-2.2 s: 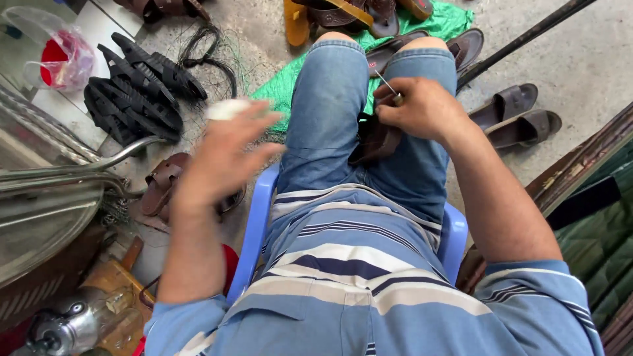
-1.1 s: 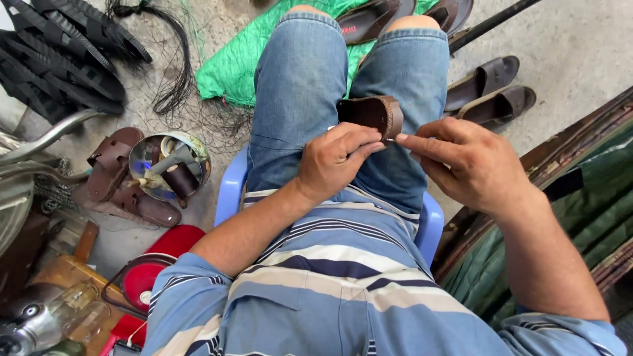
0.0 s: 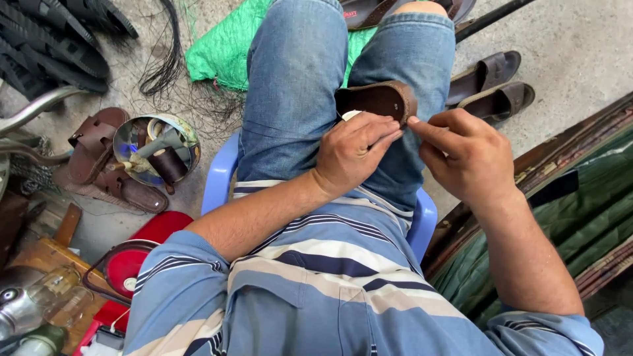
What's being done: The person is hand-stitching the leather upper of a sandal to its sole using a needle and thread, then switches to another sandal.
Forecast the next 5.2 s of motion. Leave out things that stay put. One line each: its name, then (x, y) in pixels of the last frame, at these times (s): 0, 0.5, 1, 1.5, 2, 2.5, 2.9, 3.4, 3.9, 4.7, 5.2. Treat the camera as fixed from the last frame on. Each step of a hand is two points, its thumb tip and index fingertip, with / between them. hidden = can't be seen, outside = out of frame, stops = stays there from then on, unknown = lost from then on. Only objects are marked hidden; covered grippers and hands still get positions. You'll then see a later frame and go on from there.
brown leather sandal: (380, 103) (379, 105) (391, 114) (385, 112) (370, 117) (370, 122) (363, 122) (375, 124) (370, 120) (365, 112) (373, 109)
stitching awl with brass collar: (410, 126) (398, 124) (397, 129) (422, 143) (415, 145) (446, 129) (443, 133) (440, 137) (443, 141) (385, 133) (397, 134)
thin dark sewing thread: (282, 132) (275, 132) (313, 136) (351, 140) (387, 143) (365, 131) (349, 136) (395, 132) (397, 146) (278, 99) (288, 91)
left hand: (398, 132)/(402, 125) (381, 137)/(383, 134) (378, 123)/(391, 103) (379, 123)/(402, 107) (353, 147)/(363, 112) (345, 124)/(354, 108) (322, 143)/(337, 132) (347, 189)/(363, 149) (376, 149)/(380, 112) (369, 142)/(365, 133) (386, 141)/(386, 134)
right hand: (428, 137)/(414, 126) (417, 139)/(406, 130) (412, 147)/(406, 132) (442, 164)/(424, 128) (393, 153)/(391, 149) (413, 134)/(413, 122) (500, 126)/(520, 101) (409, 144)/(406, 127) (410, 143)/(410, 145) (412, 146)/(386, 128) (421, 151)/(403, 127)

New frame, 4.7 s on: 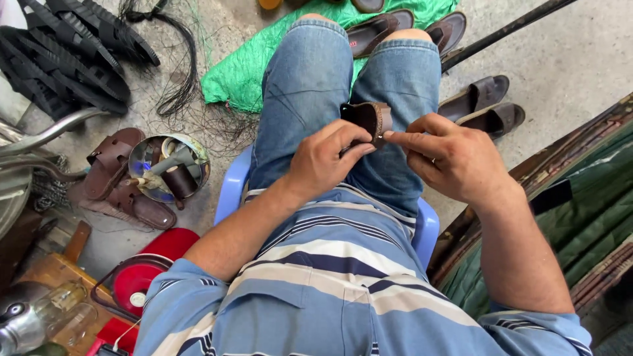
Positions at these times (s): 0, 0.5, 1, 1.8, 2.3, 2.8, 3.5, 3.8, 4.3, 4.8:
brown leather sandal: (368, 121) (375, 118) (377, 115) (383, 118) (377, 118) (382, 118) (370, 127) (368, 125) (367, 123) (365, 131)
stitching awl with brass collar: (386, 138) (397, 140) (399, 133) (395, 146) (427, 145) (446, 138) (422, 149) (408, 157) (379, 159) (406, 151)
thin dark sewing thread: (292, 109) (300, 102) (296, 108) (299, 103) (297, 102) (406, 144) (300, 105) (359, 142) (337, 146) (359, 142)
left hand: (372, 146)/(368, 139) (387, 145)/(387, 139) (392, 142)/(396, 138) (388, 141)/(408, 132) (379, 147)/(391, 122) (392, 144)/(400, 130) (355, 161)/(363, 135) (351, 159)/(358, 123) (351, 152)/(356, 120) (337, 149)/(347, 144)
right hand: (411, 150)/(387, 133) (419, 154)/(402, 134) (414, 146)/(406, 135) (417, 180)/(401, 143) (402, 144)/(403, 141) (422, 143)/(420, 119) (396, 152)/(389, 147) (379, 165)/(367, 147) (361, 157)/(352, 141) (436, 118)/(451, 90)

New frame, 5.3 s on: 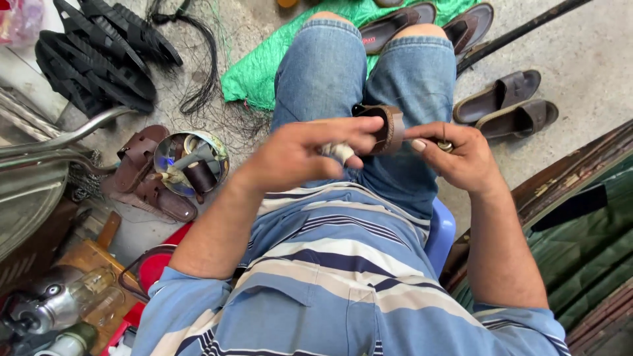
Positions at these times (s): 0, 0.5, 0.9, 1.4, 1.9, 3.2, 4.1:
brown leather sandal: (381, 129) (386, 128) (375, 130) (379, 123) (388, 120) (398, 125) (375, 132)
stitching awl with brass collar: (445, 144) (452, 153) (429, 146) (402, 137) hidden hidden (604, 125)
thin dark sewing thread: (404, 141) (404, 152) (321, 91) (310, 98) (312, 112) (437, 141) (379, 139)
left hand: (350, 177)/(370, 140) (391, 164)/(400, 119) (117, 94)/(106, 84) (387, 149)/(384, 140) (407, 147)/(406, 141) (398, 136)/(421, 125) (351, 121)/(358, 124)
right hand: (417, 143)/(411, 130) (418, 156)/(413, 151) (511, 127)/(509, 92) (430, 145)/(402, 133) (432, 148)/(418, 133) (490, 166)/(466, 138) outside

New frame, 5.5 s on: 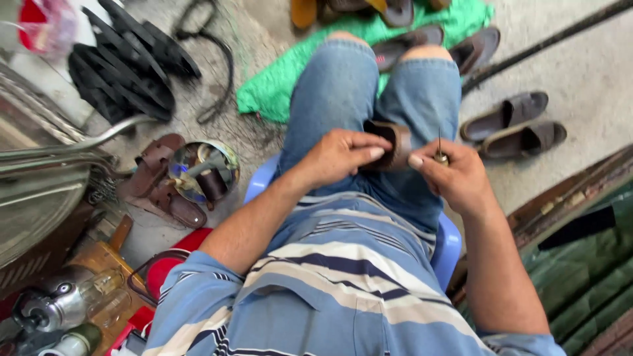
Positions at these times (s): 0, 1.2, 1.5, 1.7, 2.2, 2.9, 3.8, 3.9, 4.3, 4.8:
brown leather sandal: (387, 144) (392, 121) (392, 121) (393, 119) (398, 117) (404, 114) (403, 112) (402, 111) (400, 110) (391, 111)
stitching awl with brass collar: (440, 156) (426, 158) (422, 158) (419, 156) (426, 156) (437, 142) (449, 161) (451, 163) (456, 172) (407, 166)
thin dark sewing thread: hidden (322, 136) (317, 137) (313, 138) (319, 137) (321, 136) (321, 129) (462, 155) (317, 122) (373, 167)
left hand: (377, 152)/(387, 142) (170, 73)/(163, 70) (385, 169)/(387, 152) (404, 165)/(402, 154) (409, 162)/(410, 153) (432, 154)/(432, 146) (415, 152)/(441, 134) (424, 148)/(445, 131) (407, 151)/(424, 125) (381, 165)/(391, 119)
right hand: (412, 161)/(413, 161) (545, 133)/(545, 101) (440, 177)/(424, 157) (441, 169)/(420, 154) (453, 167)/(427, 150) (453, 150)/(445, 144) (446, 186)/(435, 153) (511, 182)/(489, 149) (430, 174)/(431, 173) (401, 169)/(389, 154)

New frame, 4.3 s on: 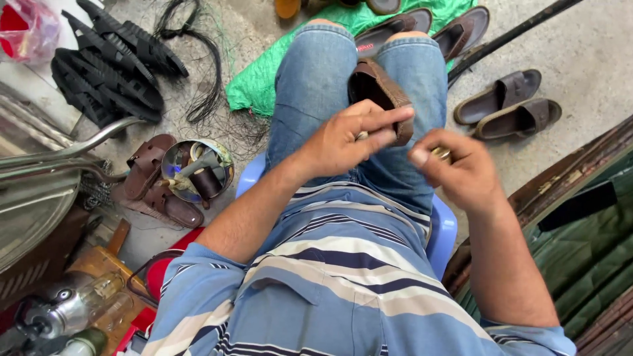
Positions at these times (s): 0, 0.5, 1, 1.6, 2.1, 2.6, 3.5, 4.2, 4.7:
brown leather sandal: (380, 95) (371, 97) (371, 91) (372, 107) (377, 104) (375, 105) (372, 104) (378, 103) (381, 104)
stitching awl with brass collar: (440, 153) (390, 151) (406, 145) (487, 151) (445, 149) (452, 153) (400, 140) (416, 138) (407, 132)
thin dark sewing thread: (297, 113) (356, 154) (380, 150) (357, 162) hidden hidden hidden (302, 121) (334, 126)
left hand: (388, 135)/(403, 107) (364, 152)/(371, 105) (380, 140)/(386, 101) (339, 158)/(350, 151) (372, 179)/(380, 134) (382, 153)/(384, 114) (387, 150)/(384, 140) (408, 145)/(410, 141) (365, 151)/(362, 148)
right hand: (415, 157)/(415, 157) (384, 154)/(370, 140) (384, 148)/(386, 136) (459, 133)/(476, 102) (415, 142)/(414, 135) (420, 148)/(423, 154) (430, 153)/(401, 135) (437, 146)/(423, 140) (431, 140)/(418, 138)

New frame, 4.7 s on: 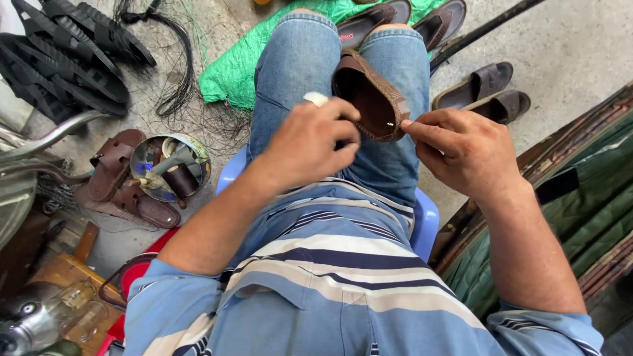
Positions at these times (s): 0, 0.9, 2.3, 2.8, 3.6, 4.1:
stitching awl with brass collar: (398, 126) (441, 146) (389, 138) (390, 133) (393, 144) (438, 144)
thin dark sewing thread: (322, 119) (385, 128) (282, 127) hidden hidden (403, 133)
left hand: (355, 146)/(351, 143) (383, 130)/(410, 113) (375, 149)/(372, 141) (377, 148)/(378, 144) (375, 144)/(399, 124) (372, 138)/(394, 117)
right hand: (422, 135)/(409, 132) (434, 165)/(428, 119) (415, 150)/(390, 132) (406, 146)/(398, 140) (411, 160)/(396, 144) (407, 138)/(411, 133)

